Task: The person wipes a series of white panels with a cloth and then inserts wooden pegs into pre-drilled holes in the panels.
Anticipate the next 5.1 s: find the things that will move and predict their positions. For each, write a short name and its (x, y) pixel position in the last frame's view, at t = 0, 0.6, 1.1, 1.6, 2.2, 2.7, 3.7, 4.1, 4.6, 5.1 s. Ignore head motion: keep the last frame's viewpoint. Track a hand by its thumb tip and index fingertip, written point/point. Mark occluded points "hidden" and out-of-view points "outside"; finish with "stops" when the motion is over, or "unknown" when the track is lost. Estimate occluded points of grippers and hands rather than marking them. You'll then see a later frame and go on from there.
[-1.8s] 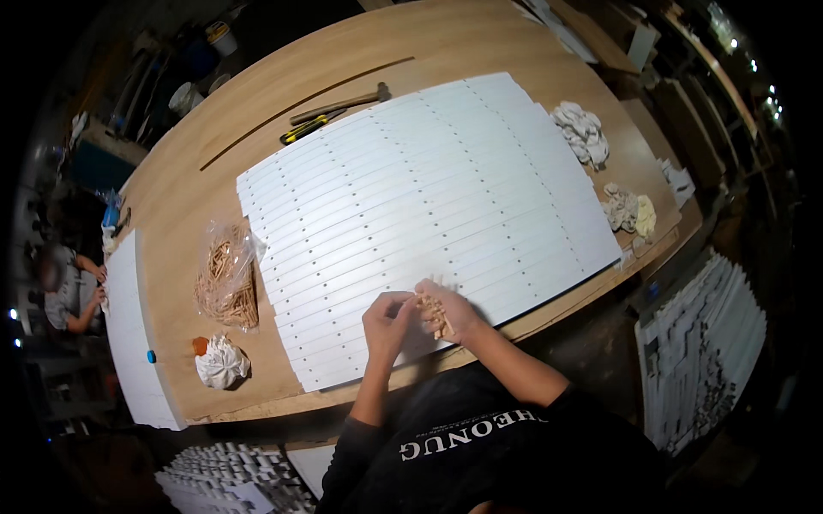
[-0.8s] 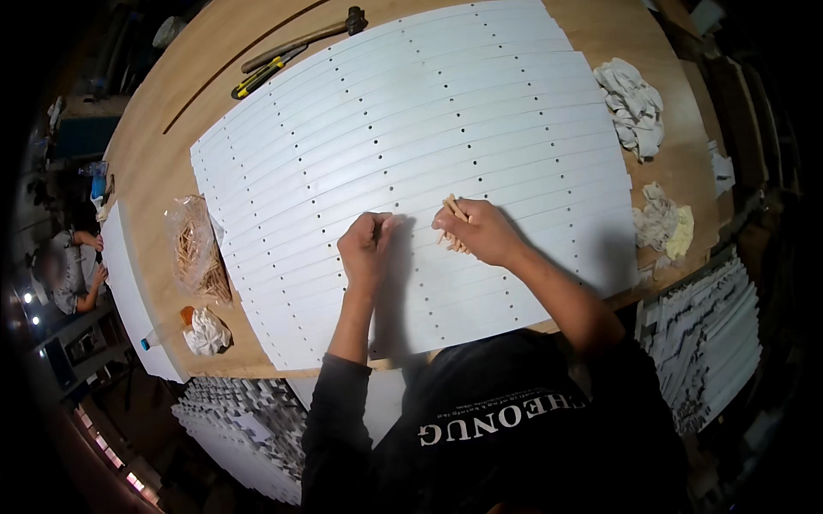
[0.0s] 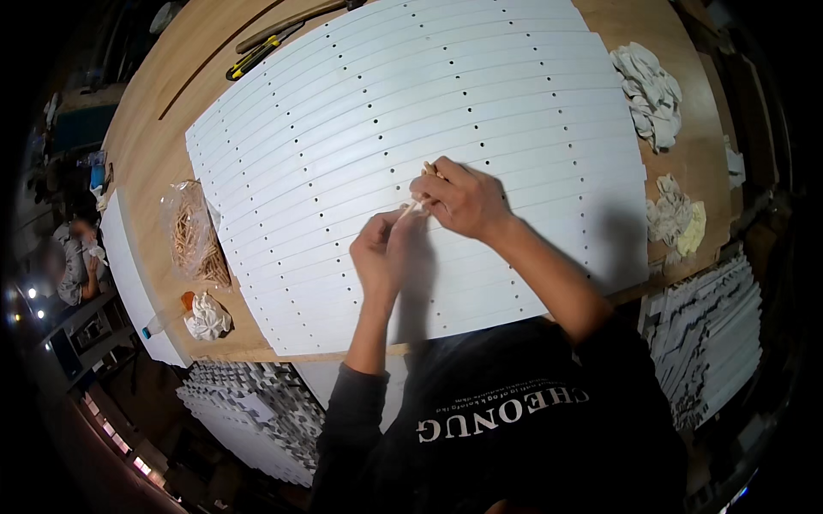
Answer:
bunch of wooden pegs: (428, 189) (454, 169) stops
wooden peg: hidden hidden (493, 239) (505, 243) (515, 252) (516, 211) (499, 212) (501, 215) stops
left hand: (406, 217)/(407, 216) (403, 224)/(393, 228) (411, 225)/(410, 221) (454, 265)/(471, 247) (433, 267)/(437, 257) (405, 240)/(402, 240) (481, 284)/(488, 274) (405, 258)/(406, 255) (426, 255)/(424, 251) (482, 257)/(476, 244)
right hand: (425, 194)/(425, 189) (472, 148)/(458, 140) (505, 246)/(496, 224) (516, 243)/(510, 236) (522, 251)/(519, 246) (518, 214)/(517, 209) (508, 222)/(506, 220) (506, 214)/(496, 203) (515, 229)/(521, 224) (501, 248)/(501, 239)

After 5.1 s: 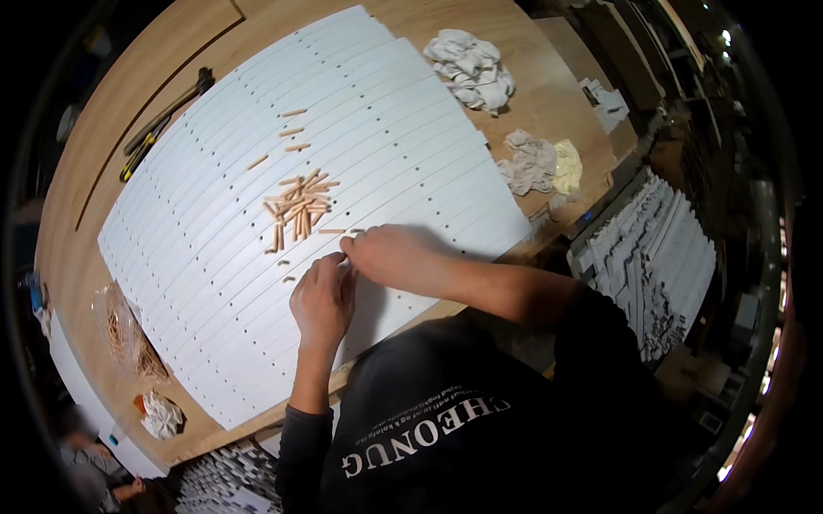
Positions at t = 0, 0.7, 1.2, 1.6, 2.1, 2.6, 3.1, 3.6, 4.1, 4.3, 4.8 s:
wooden peg: (332, 231) (332, 231) (332, 231) (332, 231) (332, 231) (311, 235) hidden hidden hidden hidden hidden
wooden peg: hidden hidden hidden hidden hidden hidden (505, 116) (410, 277) (397, 268) (392, 265) (436, 270)
left hand: (347, 271)/(337, 261) (349, 258)/(344, 248) (358, 266)/(358, 263) (351, 272)/(351, 268) (380, 266)/(378, 260) (323, 251)/(326, 242) (371, 281)/(367, 276) (392, 281)/(396, 274) (382, 277)/(382, 270) stops
right hand: (362, 257)/(362, 250) (368, 248)/(362, 245) (502, 134)/(504, 134) (505, 142)/(508, 139) (503, 143)/(501, 135) (486, 148)/(489, 143) (495, 127)/(490, 125) (411, 281)/(409, 274) (400, 288)/(402, 282) (401, 288)/(402, 283) (430, 274)/(420, 257)

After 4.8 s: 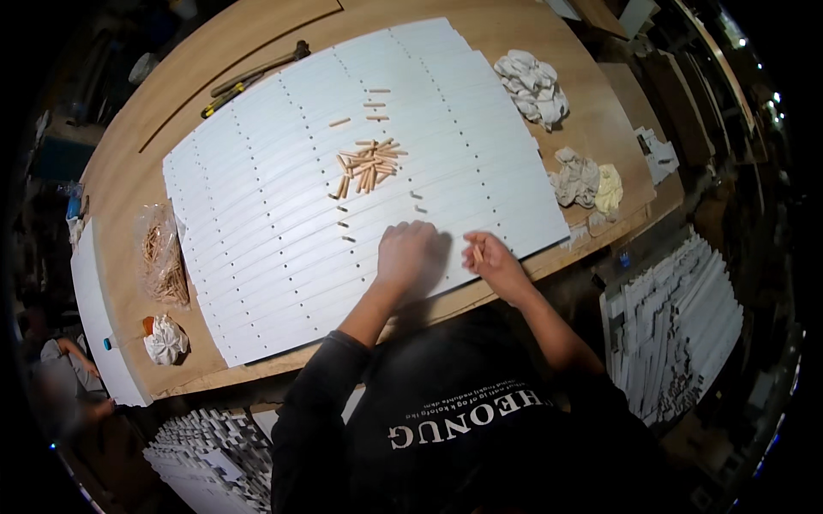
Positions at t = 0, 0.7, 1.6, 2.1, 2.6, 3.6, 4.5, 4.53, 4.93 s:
wooden peg: (478, 253) (451, 256) (449, 253) (441, 253) (448, 266) hidden hidden hidden hidden
left hand: (431, 239)/(432, 234) (368, 171)/(367, 166) (350, 250)/(346, 250) (349, 251)/(345, 243) (378, 286)/(376, 278) (324, 197)/(326, 196) (371, 285)/(372, 278) (374, 284)/(375, 278) (348, 279)/(343, 266)
right hand: (472, 257)/(466, 239) (454, 262)/(453, 252) (449, 263)/(451, 259) (448, 264)/(446, 256) (402, 289)/(397, 274) (368, 181)/(374, 181) (405, 275)/(401, 266) (403, 277)/(399, 268) (379, 289)/(383, 281)

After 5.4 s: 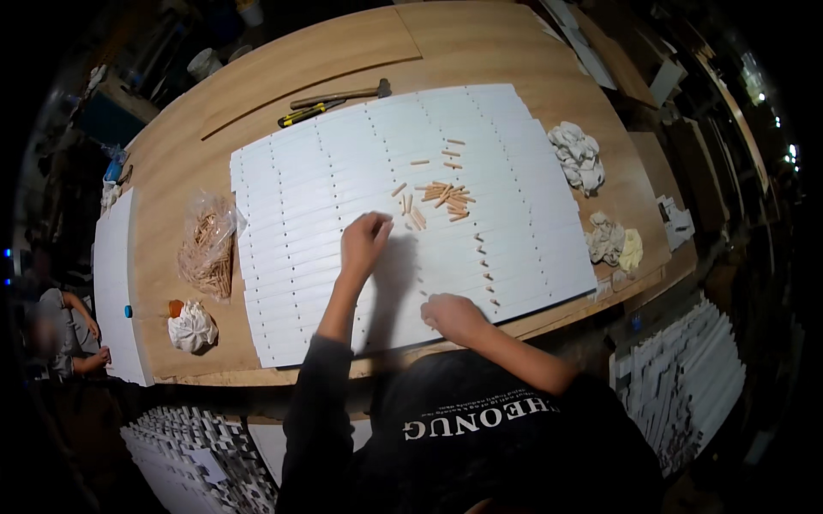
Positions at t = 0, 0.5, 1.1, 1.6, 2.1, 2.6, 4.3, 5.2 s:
left hand: (385, 227)/(384, 221) (381, 207)/(378, 206) (408, 222)/(405, 221) (392, 202)/(388, 195) (380, 201)/(375, 195) (392, 203)/(394, 200) (384, 194)/(373, 194) (393, 199)/(385, 198)
right hand: (429, 320)/(429, 317) (421, 222)/(424, 217) (427, 229)/(424, 224) (424, 238)/(423, 233) (433, 249)/(431, 250) (437, 265)/(435, 261) (423, 275)/(414, 263) (450, 280)/(448, 280)

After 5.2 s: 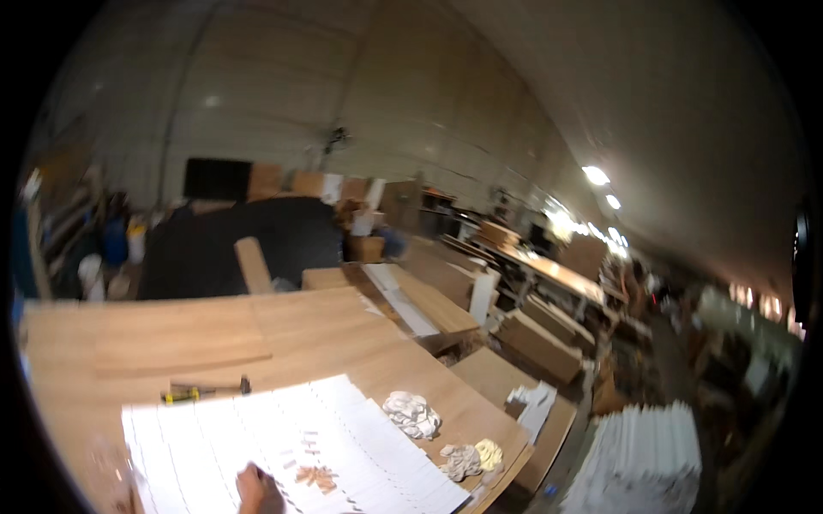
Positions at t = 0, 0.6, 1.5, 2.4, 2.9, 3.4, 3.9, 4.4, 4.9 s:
left hand: (265, 474)/(258, 474) (254, 469)/(246, 469) (328, 486)/(328, 482) outside outside outside outside outside outside
right hand: outside outside (349, 482)/(348, 481) (337, 482)/(339, 483) (432, 501)/(424, 500) (430, 506)/(429, 504) (430, 510)/(424, 510) outside (351, 510)/(347, 504)

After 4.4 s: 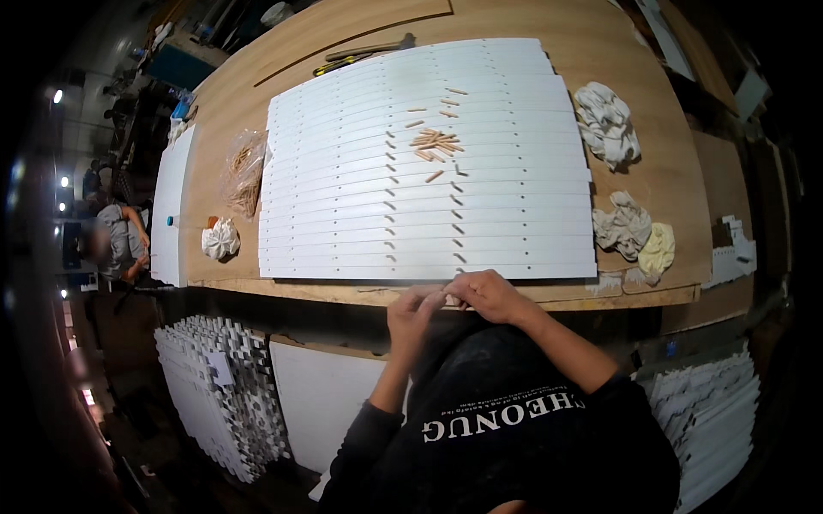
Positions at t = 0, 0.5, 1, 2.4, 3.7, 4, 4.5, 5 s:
left hand: (440, 297)/(439, 289) (392, 272)/(390, 274) (394, 279)/(404, 271) (374, 161)/(375, 162) (353, 190)/(351, 185) (354, 184)/(348, 182) (330, 220)/(332, 214) (343, 201)/(342, 201)
right hand: (454, 289)/(450, 298) (445, 212)/(449, 203) (442, 183)/(443, 181) (462, 165)/(469, 168) (501, 153)/(505, 151) (504, 153)/(507, 152) (464, 159)/(470, 154) (426, 183)/(438, 181)

